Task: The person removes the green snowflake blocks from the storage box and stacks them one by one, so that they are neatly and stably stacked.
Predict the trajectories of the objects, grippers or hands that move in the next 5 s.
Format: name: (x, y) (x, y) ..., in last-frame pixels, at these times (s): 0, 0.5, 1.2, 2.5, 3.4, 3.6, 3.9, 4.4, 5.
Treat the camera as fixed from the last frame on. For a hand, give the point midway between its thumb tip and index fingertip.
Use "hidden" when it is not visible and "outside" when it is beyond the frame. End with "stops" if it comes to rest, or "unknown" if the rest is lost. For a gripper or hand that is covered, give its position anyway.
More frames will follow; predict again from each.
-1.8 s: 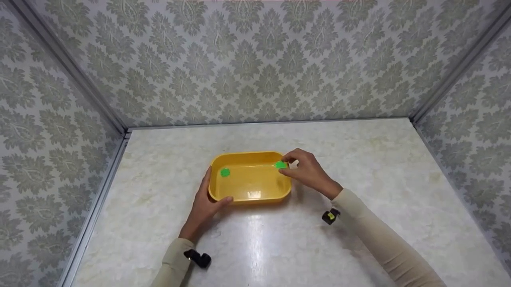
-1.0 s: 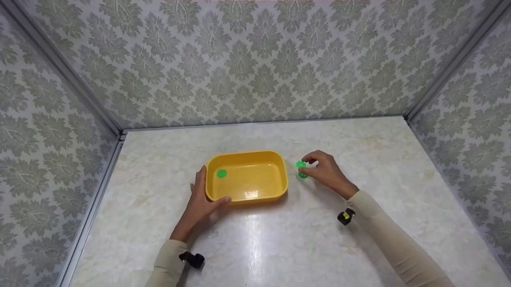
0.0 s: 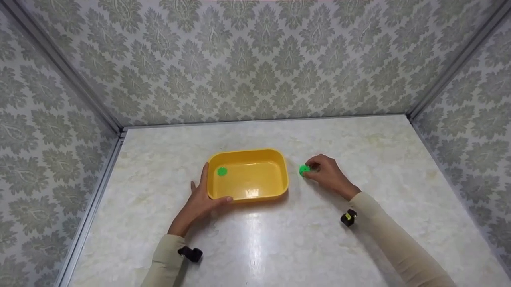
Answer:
right hand: (299, 168) (299, 168) (299, 168) (264, 158) (239, 166) (236, 166) (229, 168) (225, 175) (223, 177)

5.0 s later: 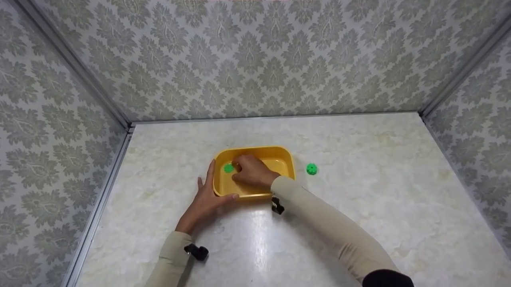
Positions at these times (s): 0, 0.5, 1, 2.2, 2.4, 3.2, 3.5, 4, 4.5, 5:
green snowflake block: (228, 168) (229, 171) (227, 176) (241, 177) (245, 177) (263, 171) (268, 170) (271, 171) (275, 170) (283, 169)
right hand: (230, 174) (226, 173) (223, 175) (235, 176) (240, 176) (257, 171) (263, 171) (267, 171) (270, 171) (277, 169)

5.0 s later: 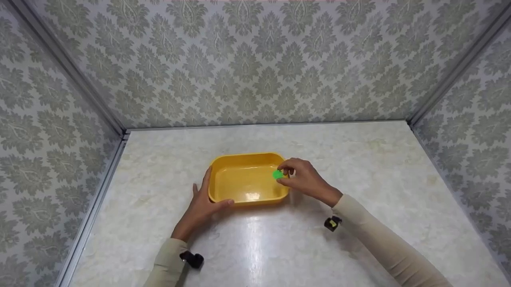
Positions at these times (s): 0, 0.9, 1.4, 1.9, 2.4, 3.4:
green snowflake block: (278, 175) (295, 172) (302, 171) (306, 172) stops
right hand: (272, 175) (289, 172) (295, 172) stops

